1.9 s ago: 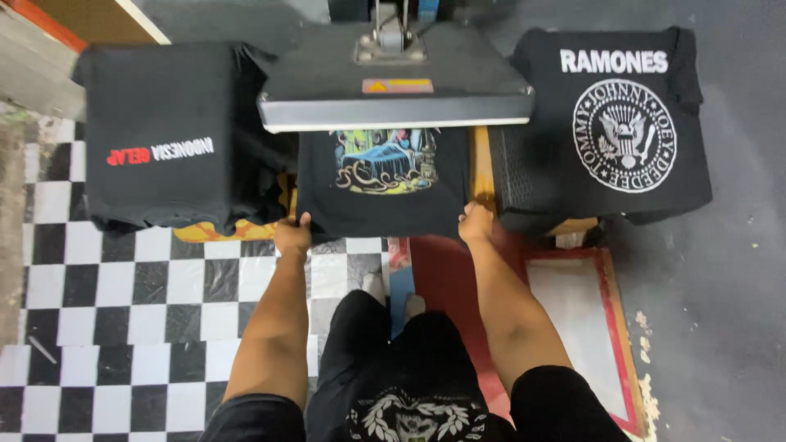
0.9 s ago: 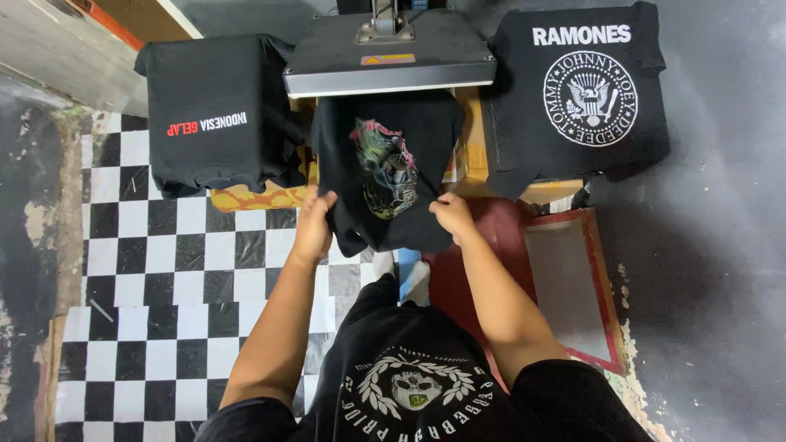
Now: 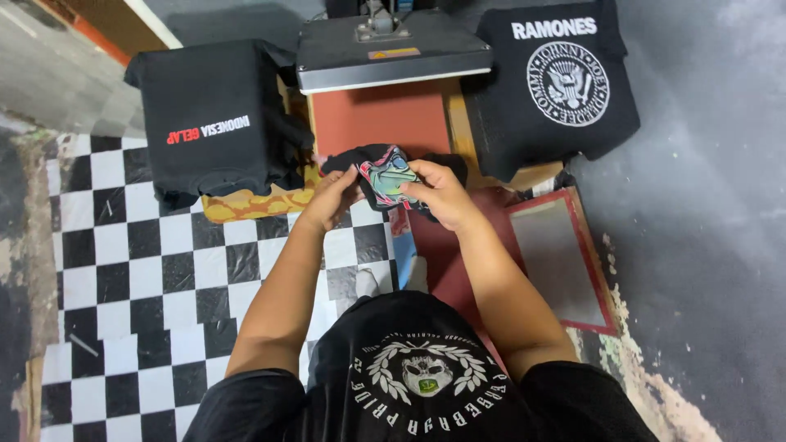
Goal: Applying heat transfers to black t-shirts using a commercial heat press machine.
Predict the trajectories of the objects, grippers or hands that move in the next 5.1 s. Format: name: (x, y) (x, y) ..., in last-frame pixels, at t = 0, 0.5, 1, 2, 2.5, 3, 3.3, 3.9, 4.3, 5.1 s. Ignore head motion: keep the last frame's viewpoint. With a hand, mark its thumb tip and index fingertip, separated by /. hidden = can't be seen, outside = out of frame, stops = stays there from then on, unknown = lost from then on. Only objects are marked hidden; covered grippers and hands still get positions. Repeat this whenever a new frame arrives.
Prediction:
black Metallica print t-shirt: (388, 177) (328, 187) (336, 213) (446, 161) (434, 167) (382, 172) (357, 178) (371, 185) (386, 186) (389, 192)
left hand: (350, 166)/(358, 171) (310, 175)/(327, 157) (322, 193)/(313, 184) (433, 173)/(425, 146) (412, 174)/(410, 156) (349, 149)/(351, 135) (328, 152)/(333, 128) (312, 149)/(311, 144) (361, 175)/(333, 134) (376, 175)/(346, 123)
right hand: (402, 187)/(397, 174) (352, 185)/(357, 126) (361, 173)/(368, 156) (454, 138)/(461, 112) (463, 96)/(474, 84) (416, 119)/(465, 74) (382, 170)/(384, 168) (429, 142)/(427, 146) (422, 155)/(426, 158) (412, 172)/(419, 160)

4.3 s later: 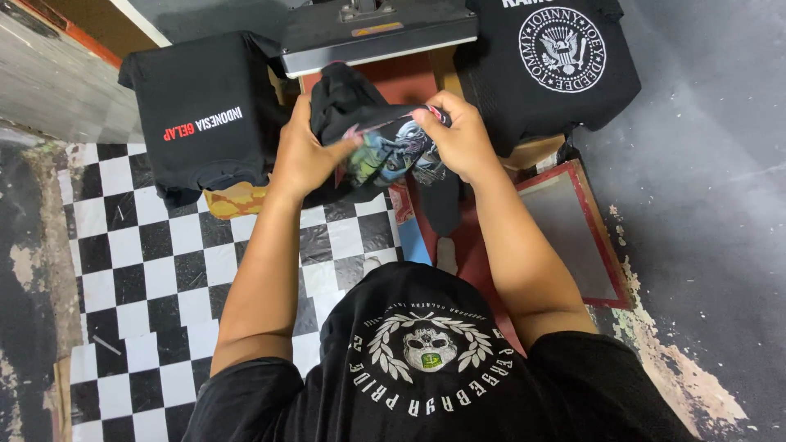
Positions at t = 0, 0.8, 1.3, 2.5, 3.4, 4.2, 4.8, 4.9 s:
black Metallica print t-shirt: (383, 147) (387, 153) (396, 145) (398, 152) (368, 147) (403, 165) (387, 165) (387, 171)
left hand: (358, 137)/(328, 97) (372, 135)/(339, 85) (362, 139)/(344, 89) (376, 130)/(354, 100) (361, 118)/(340, 71) (348, 138)/(328, 116) (350, 115)/(360, 121) (344, 117)/(353, 122)
right hand: (416, 114)/(421, 118) (408, 130)/(414, 119) (423, 120)/(426, 113) (427, 107)/(429, 121) (407, 159)/(408, 129) (410, 138)/(395, 129) (413, 147)/(411, 148) (414, 144)/(412, 146)

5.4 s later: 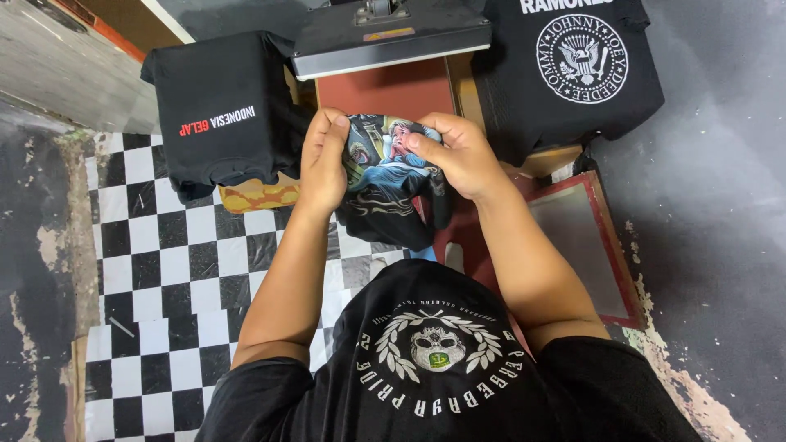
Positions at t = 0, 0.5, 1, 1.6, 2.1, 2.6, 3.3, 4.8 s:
black Metallica print t-shirt: (388, 172) (387, 172) (401, 171) (410, 152) (401, 156) (381, 183) (429, 212) (508, 176)
left hand: (342, 119)/(350, 130) (346, 121)/(352, 133) (360, 127)/(353, 115) (370, 122)/(372, 130) (360, 126)/(353, 130) (393, 181)/(394, 166) (415, 184)/(416, 167) (415, 169)/(405, 164)
right hand: (410, 140)/(405, 142) (409, 143)/(408, 145) (415, 125)/(409, 121) (424, 118)/(438, 112) (419, 133)/(429, 120) (404, 156)/(398, 138) (448, 195)/(460, 195) (592, 140)/(617, 139)

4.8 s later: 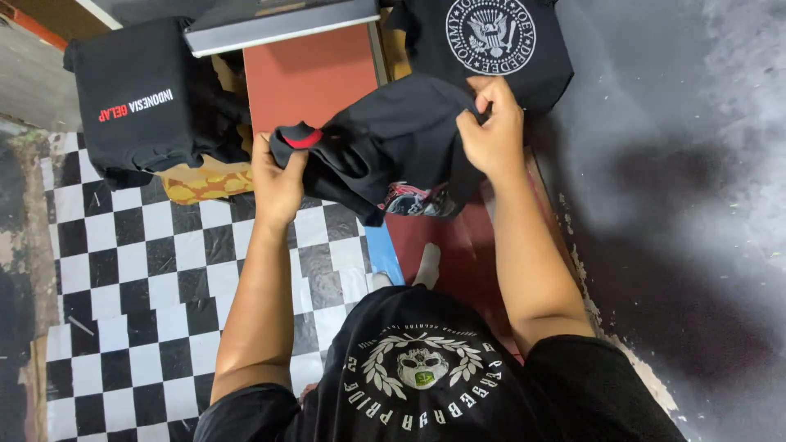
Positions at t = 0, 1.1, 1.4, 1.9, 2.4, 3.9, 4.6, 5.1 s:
black Metallica print t-shirt: (393, 147) (383, 200) (400, 181) (432, 156) (454, 155) (468, 82) (431, 79) (428, 69)
left hand: (303, 145)/(291, 139) (301, 139)/(286, 136) (321, 154)/(305, 150) (331, 133)/(327, 121) (337, 130)/(331, 128) outside (374, 153)/(372, 161) (371, 155)/(356, 132)
right hand: (469, 107)/(486, 105) (424, 179)/(436, 157) (471, 139)/(481, 129) (528, 112)/(530, 104) (553, 91)/(550, 82) outside (460, 130)/(473, 106) (465, 137)/(476, 112)

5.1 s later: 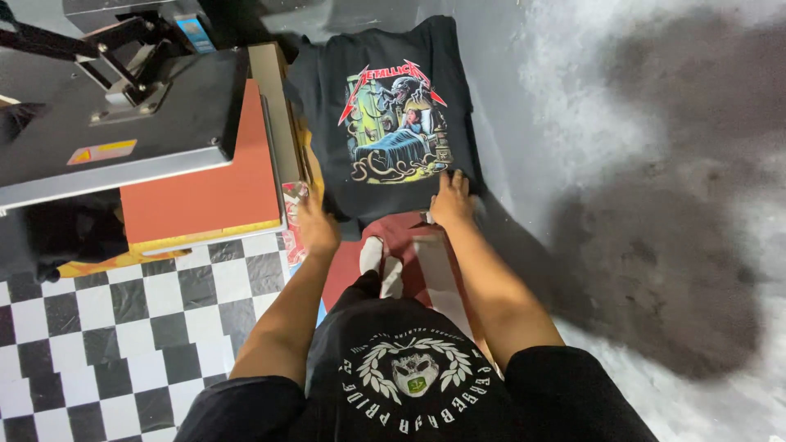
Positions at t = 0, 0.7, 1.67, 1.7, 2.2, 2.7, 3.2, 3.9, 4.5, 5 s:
black Metallica print t-shirt: (391, 129) (339, 148) stops
black INDONESIA GELAP t-shirt: (43, 236) (43, 236) (43, 236) (43, 236) outside outside outside outside outside outside
left hand: (328, 214)/(311, 189) (341, 272)/(336, 255) (104, 364)/(95, 351) (96, 366)/(86, 353) outside outside outside outside outside outside
right hand: (432, 196)/(445, 168) (407, 233)/(410, 216) (141, 297)/(136, 290) (131, 298)/(125, 291) (29, 262)/(23, 252) (27, 245)/(17, 236) outside outside outside outside

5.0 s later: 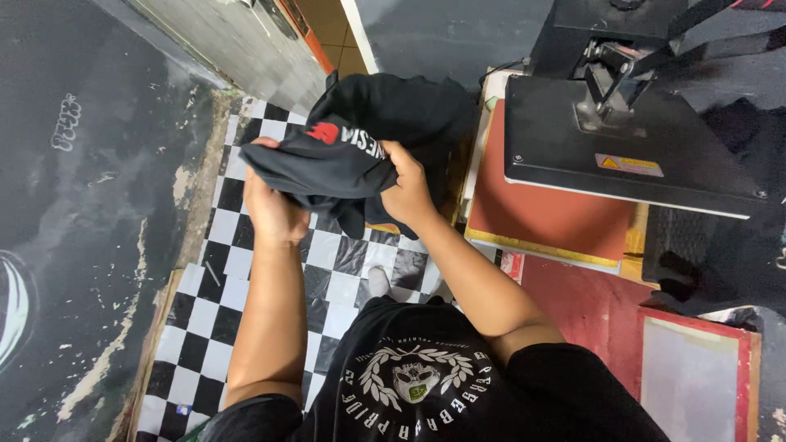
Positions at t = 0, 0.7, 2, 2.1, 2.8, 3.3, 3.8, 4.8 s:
black INDONESIA GELAP t-shirt: (344, 157) (329, 245) (608, 327) (627, 334) (632, 324) (625, 307) (666, 335) (725, 339)
left hand: (260, 151)/(274, 144) (254, 206)/(276, 197) (552, 277)/(538, 266) (566, 274)/(553, 271) (578, 265)/(566, 264) (563, 256)/(557, 255) (602, 277)/(590, 266) (634, 289)/(641, 281)
right hand: (370, 169)/(367, 147) (370, 218)/(359, 204) (615, 276)/(611, 274) (621, 292)/(620, 272) (606, 276)/(608, 260) (608, 274)/(617, 260) (640, 279)/(633, 270) (677, 290)/(705, 273)

